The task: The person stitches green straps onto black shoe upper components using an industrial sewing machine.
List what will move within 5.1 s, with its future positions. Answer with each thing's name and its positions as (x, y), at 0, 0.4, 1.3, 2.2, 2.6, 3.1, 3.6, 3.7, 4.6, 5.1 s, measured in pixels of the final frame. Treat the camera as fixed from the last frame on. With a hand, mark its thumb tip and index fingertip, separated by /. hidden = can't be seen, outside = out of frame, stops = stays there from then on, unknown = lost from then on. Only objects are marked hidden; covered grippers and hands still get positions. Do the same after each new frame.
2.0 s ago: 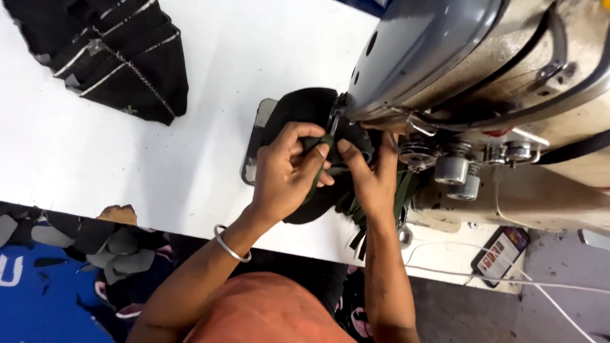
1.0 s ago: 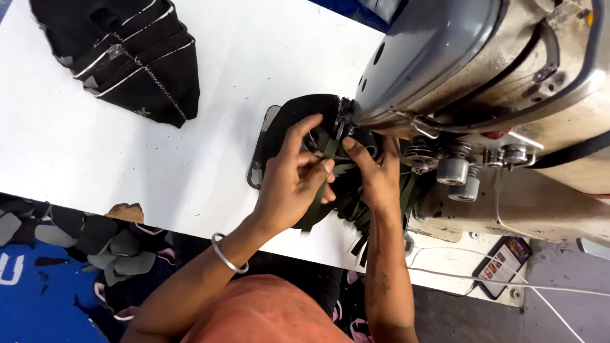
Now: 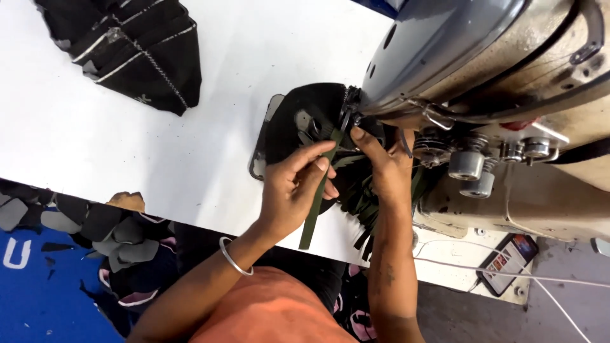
black shoe upper with green trim: (303, 124) (301, 127) (302, 123) (315, 159) (307, 172) (342, 152) (328, 139) (329, 142) (350, 176) (330, 168)
green strap: (318, 191) (315, 184) (310, 183) (336, 162) (336, 162) (336, 162) (345, 181) (352, 168) (377, 181) (377, 181)
pile of green straps: (364, 202) (364, 202) (364, 202) (364, 202) (364, 202) (364, 202) (364, 202) (364, 202) (379, 225) (383, 232)
left hand: (326, 165)/(334, 148) (328, 163)/(336, 143) (325, 162)/(334, 140) (319, 134)/(324, 115) (358, 110)/(372, 103) (349, 106)/(345, 89) (334, 121)/(307, 89) (334, 121)/(307, 89) (332, 214)/(341, 205) (398, 184)/(394, 181)
right hand: (358, 131)/(381, 110) (359, 130)/(379, 111) (364, 121)/(388, 102) (396, 158)/(412, 159) (371, 169)/(376, 153) (418, 142)/(417, 138) (354, 183)/(365, 174) (349, 180)/(359, 174) (400, 211)/(389, 210) (408, 204)/(397, 214)

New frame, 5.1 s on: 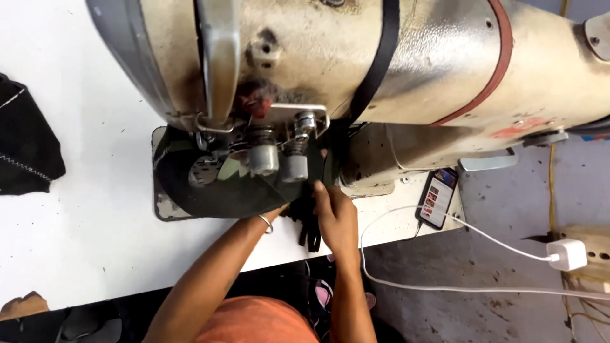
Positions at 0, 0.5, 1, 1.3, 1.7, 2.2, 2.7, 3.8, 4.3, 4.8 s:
black shoe upper with green trim: (234, 181) (234, 181) (234, 181) (234, 181) (234, 181) (234, 181) (234, 181) (188, 162) (192, 159) (202, 150)
black scissors with wrapped handle: (349, 212) (356, 214) (339, 220) (339, 229) (359, 244) (316, 258) (99, 229) (95, 211) stops
pile of green straps: (313, 217) (335, 197) (320, 211) (322, 207) (325, 205) (315, 186) (316, 201) (256, 198) stops
left hand: (316, 166)/(312, 165) (340, 145)/(338, 146) (324, 198)/(311, 195) (328, 228)/(304, 193) (319, 213)/(299, 189) (321, 294)/(328, 251) (119, 229)/(102, 222) (199, 147)/(154, 113) (200, 136)/(168, 97) (198, 133)/(187, 103)
right hand: (318, 185)/(317, 197) (346, 217)/(359, 201) (321, 223)/(328, 213) (343, 215)/(337, 222) (368, 262)/(363, 253) (340, 284)/(339, 267) (310, 152)/(315, 139) (202, 227)/(215, 197) (206, 212)/(216, 196) (205, 213)/(205, 201)

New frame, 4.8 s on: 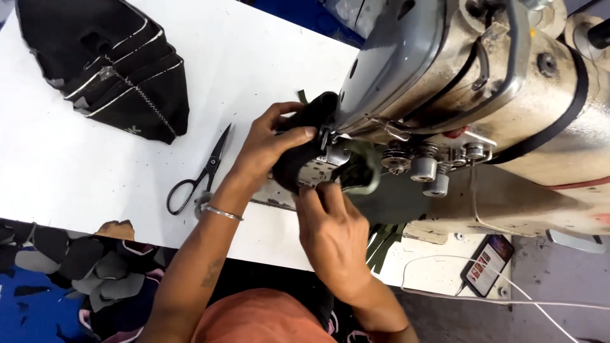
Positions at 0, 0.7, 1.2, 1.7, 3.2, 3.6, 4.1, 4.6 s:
black shoe upper with green trim: (315, 148) (297, 153) (294, 154) (298, 158) (313, 103) stops
stack of black shoe uppers: (107, 69) (107, 69) (107, 69) (107, 69) (107, 69) (114, 63) (82, 83) (117, 83)
black scissors with wrapped handle: (208, 171) (208, 171) (208, 171) (208, 171) (206, 139) (178, 138) stops
green strap: (302, 97) (302, 97) (314, 155) (314, 151) hidden hidden hidden hidden
pile of green straps: (383, 240) (383, 240) (383, 240) (383, 240) (383, 240) (383, 240) (383, 240) (426, 217)
left hand: (311, 133)/(305, 107) (293, 185)/(296, 170) (299, 187)/(299, 166) (300, 180)/(301, 157) (214, 161)/(207, 141) (130, 68)/(97, 46) (81, 75)/(92, 90) (77, 90)/(83, 84)
right hand: (302, 200)/(306, 190) (301, 202)/(326, 165) (312, 202)/(321, 160) (321, 207)/(319, 155) (307, 239)/(308, 211) (236, 233)/(227, 201) (187, 202)/(183, 166) (354, 157)/(365, 135)

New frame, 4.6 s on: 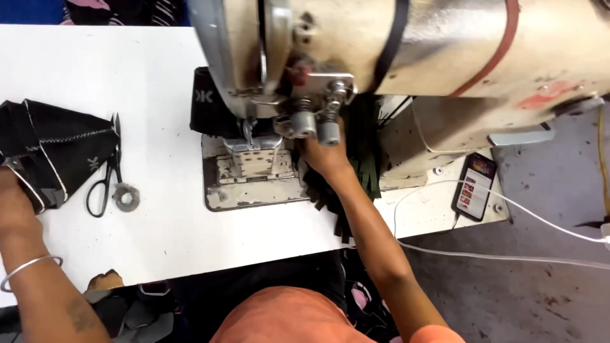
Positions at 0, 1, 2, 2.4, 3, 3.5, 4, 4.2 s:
black shoe upper with white edging: hidden hidden (252, 235) (254, 169) (249, 161) (249, 150) stops
stack of black shoe uppers: (48, 148) outside outside stops
pile of green straps: (353, 167) (322, 181) (270, 172) stops
left hand: (15, 168)/(21, 160) outside (239, 244)/(231, 207) (237, 148)/(230, 130) (256, 190)/(256, 169) (257, 177)/(264, 155) (264, 221)/(262, 209) (298, 210)/(297, 197)
right hand: (297, 134)/(298, 109) (306, 141)/(316, 118) (268, 218)/(276, 198) (271, 142)/(289, 124) (267, 136)/(279, 128) (359, 134)/(364, 123) (364, 133)/(367, 132) (366, 133)/(369, 134)

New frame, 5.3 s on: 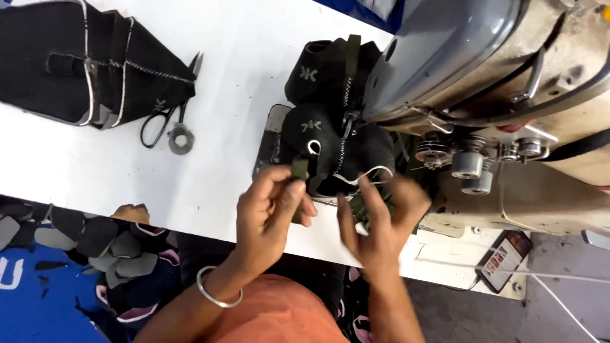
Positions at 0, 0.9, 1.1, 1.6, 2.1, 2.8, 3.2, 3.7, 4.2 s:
black shoe upper with white edging: (335, 152) (339, 148) (340, 147) (339, 147) (335, 144) (331, 142) (335, 149) (334, 166) (330, 160)
green strap: (299, 186) (347, 159) (352, 150) (350, 151) (342, 151) (342, 149) (338, 157) (326, 196) (345, 202)
left hand: (300, 189)/(304, 170) (332, 174)/(320, 151) (335, 163)/(296, 119) (335, 160)/(293, 116) (335, 162)/(325, 130) (342, 150)/(340, 143) (340, 164)/(334, 137) (333, 180)/(331, 146) (336, 182)/(338, 159)
right hand: (345, 194)/(360, 179) (352, 172)/(352, 155) (349, 171)/(351, 155) (350, 173)/(350, 156) (349, 179)/(346, 154) (356, 172)/(351, 147) (357, 157)/(376, 137) (361, 156)/(379, 129) (357, 148)/(366, 136)

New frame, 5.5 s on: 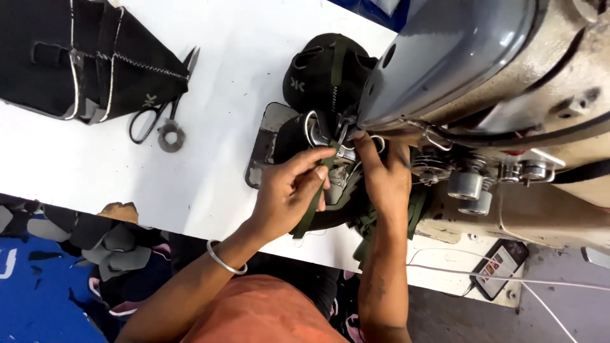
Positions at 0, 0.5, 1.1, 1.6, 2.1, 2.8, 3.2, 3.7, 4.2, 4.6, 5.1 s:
black shoe upper with green trim: (326, 76) (326, 76) (326, 76) (335, 71) (230, 96) (223, 94) (226, 88) (230, 90) (237, 90) (232, 90) (230, 91)
black shoe upper with white edging: (322, 167) (322, 174) (321, 175) (324, 177) (340, 176) (322, 179) (312, 179) stops
green strap: (338, 64) (338, 64) (338, 64) (325, 54) (184, 137) (108, 108) (189, 145) (223, 180) (244, 178) (239, 182) (231, 179)
green strap: (315, 192) (307, 212) (309, 207) (319, 197) stops
left hand: (325, 173)/(334, 154) (328, 170)/(336, 150) (327, 169)/(336, 149) (334, 73)/(317, 22) (235, 145)/(225, 127) (218, 134)/(204, 116) (222, 139)/(226, 121) (229, 129)/(216, 107) (247, 130)/(240, 126) (240, 131)/(233, 132) (225, 131)/(223, 127)
right hand: (362, 135)/(374, 127) (367, 135)/(375, 129) (370, 133)/(376, 123) (367, 203)/(383, 180) (388, 161)/(391, 140) (351, 230)/(353, 227) (282, 265)/(281, 257) (261, 258)/(268, 254) stops

